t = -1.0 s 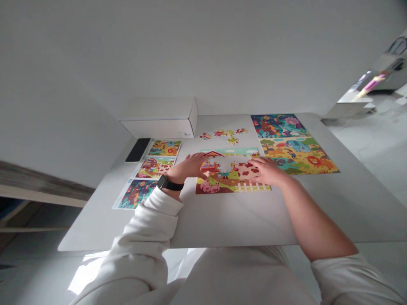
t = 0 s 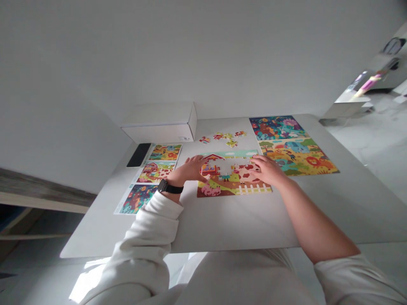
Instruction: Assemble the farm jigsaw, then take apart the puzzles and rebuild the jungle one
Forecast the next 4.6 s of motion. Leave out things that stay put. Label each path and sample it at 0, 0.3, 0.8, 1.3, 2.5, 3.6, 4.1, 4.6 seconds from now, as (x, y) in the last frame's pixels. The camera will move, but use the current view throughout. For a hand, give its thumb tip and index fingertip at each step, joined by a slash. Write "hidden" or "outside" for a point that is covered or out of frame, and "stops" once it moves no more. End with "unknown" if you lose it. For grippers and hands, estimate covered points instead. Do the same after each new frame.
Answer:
red, white and yellow jigsaw piece: (240, 134) (240, 134) (240, 134) (240, 134) (240, 134) (241, 142) (225, 162) (226, 164)
left hand: (206, 182)/(210, 159) (208, 161)/(208, 154) (207, 159)/(209, 158) (204, 154)/(205, 149) (206, 155)/(207, 150) (207, 153)/(207, 146) (221, 163)/(217, 158) (222, 165)/(216, 160)
right hand: (251, 170)/(247, 161) (250, 171)/(247, 166) (249, 170)/(246, 166) (256, 161)/(252, 159) (257, 142)/(254, 140) (244, 143)/(248, 140) (229, 164)/(233, 161) (230, 163)/(232, 160)

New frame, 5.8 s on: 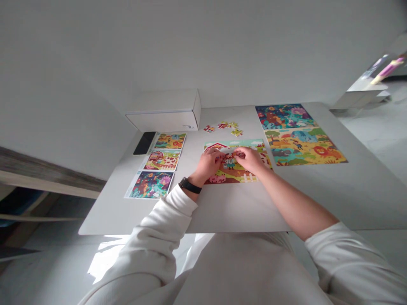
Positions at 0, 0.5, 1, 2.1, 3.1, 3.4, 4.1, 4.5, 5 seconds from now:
red barn roof jigsaw piece: (223, 125) (223, 125) (223, 125) (223, 125) (223, 125) (223, 125) (223, 127) (227, 125) (254, 142)
left hand: (219, 159)/(225, 157) (220, 162)/(226, 161) (222, 163)/(225, 161) (224, 179)/(225, 158) (201, 142)/(201, 142) unknown
right hand: (235, 157)/(232, 154) (237, 157)/(233, 154) (237, 160)/(234, 157) (258, 163)/(255, 150) (262, 143)/(259, 139) (242, 130)/(239, 128) (227, 132)/(224, 126) (229, 125)/(232, 122) (258, 141)/(263, 139)

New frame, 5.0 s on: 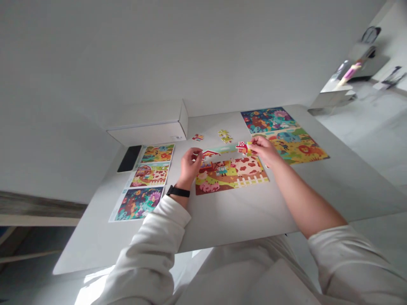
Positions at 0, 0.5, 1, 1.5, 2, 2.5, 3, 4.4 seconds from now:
red barn roof jigsaw piece: (243, 147) (237, 154) (227, 154) (206, 154) (213, 147) (217, 155) (218, 158) (220, 158)
left hand: (202, 153)/(202, 152) (198, 156)/(198, 154) (202, 156)/(203, 153) (200, 156)/(198, 151) (199, 156)/(198, 151) (205, 160)/(206, 156) (206, 161)/(209, 157) (221, 173)/(224, 163)
right hand: (246, 146)/(251, 144) (240, 154)/(243, 151) (229, 154)/(234, 151) (207, 152)/(211, 150) (215, 144)/(219, 142) (221, 153)/(222, 150) (225, 157)/(223, 153) (224, 160)/(223, 158)

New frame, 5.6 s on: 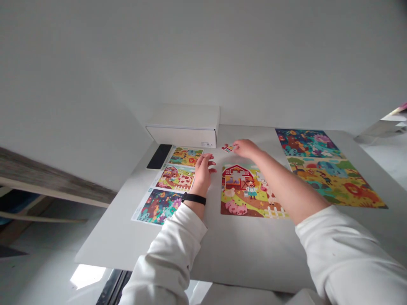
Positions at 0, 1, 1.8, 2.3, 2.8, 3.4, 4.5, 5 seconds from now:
red and orange striped jigsaw piece: (228, 148) (240, 150) (255, 179) (250, 179) (248, 177) (253, 165) (237, 180) (237, 180)
left hand: (210, 156)/(210, 157) (223, 160)/(220, 159) (248, 177)/(237, 174) (245, 175)/(232, 172) (244, 174)/(232, 172) (225, 166)/(222, 163) (226, 177)/(233, 175) (228, 178)/(233, 175)
right hand: (234, 151)/(231, 147) (237, 149)/(241, 148) (253, 178)/(255, 176) (251, 177)/(251, 173) (253, 178)/(248, 172) (257, 169)/(252, 163) (245, 179)/(239, 174) (245, 179)/(239, 178)

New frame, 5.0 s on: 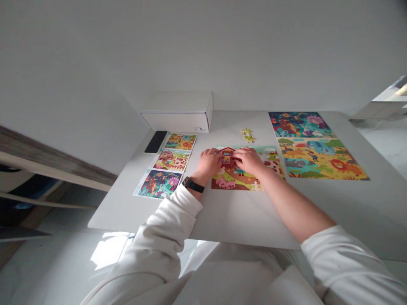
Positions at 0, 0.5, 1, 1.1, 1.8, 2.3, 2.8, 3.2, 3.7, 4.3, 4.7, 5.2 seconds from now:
yellow-green jigsaw piece: (249, 138) (249, 138) (249, 138) (249, 138) (249, 138) (248, 139) (249, 140) (250, 140) (253, 138) (260, 156) (257, 158) (255, 159)
left hand: (219, 159)/(224, 157) (220, 159)/(225, 158) (229, 164)/(233, 160) (228, 164)/(232, 161) (219, 152)/(224, 150) (219, 153)/(225, 151) (220, 153)/(225, 150) (219, 151)/(224, 151) (220, 151)/(224, 150) (252, 157)/(246, 153) (251, 160)/(244, 155) (248, 158)/(240, 154)
right hand: (235, 160)/(230, 159) (236, 161)/(230, 161) (236, 162)/(232, 163) (236, 163)/(232, 163) (254, 139)/(252, 134) (249, 144)/(250, 143) (248, 145)/(250, 142) (248, 146)/(251, 143) (250, 137)/(254, 131) (265, 156)/(264, 151) (261, 157)/(261, 153) (263, 154)/(261, 153)

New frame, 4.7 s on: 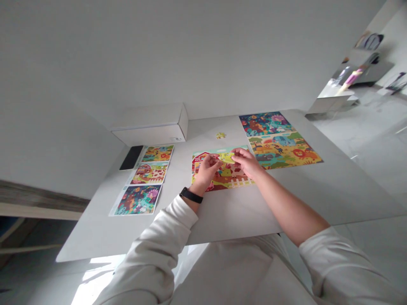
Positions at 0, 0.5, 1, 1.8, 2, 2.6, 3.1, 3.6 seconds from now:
yellow-green jigsaw piece: (226, 158) (225, 159) (224, 158) (240, 148) (238, 150) (230, 157) (230, 160) (228, 161)
partly assembled farm jigsaw: (226, 169) (226, 169) (226, 169) (224, 168) (220, 170) stops
left hand: (223, 161)/(218, 158) (220, 160)/(214, 158) (220, 159)/(216, 158) (226, 182)/(224, 167) (222, 184)/(220, 168) (228, 178)/(228, 166) (231, 180)/(231, 167) (231, 181)/(232, 167)
right hand: (232, 157)/(232, 153) (233, 154)/(234, 154) (229, 161)/(232, 156) (242, 151)/(245, 143) (240, 153)/(242, 147) (236, 160)/(233, 154) (236, 161)/(233, 154) (235, 163)/(229, 162)

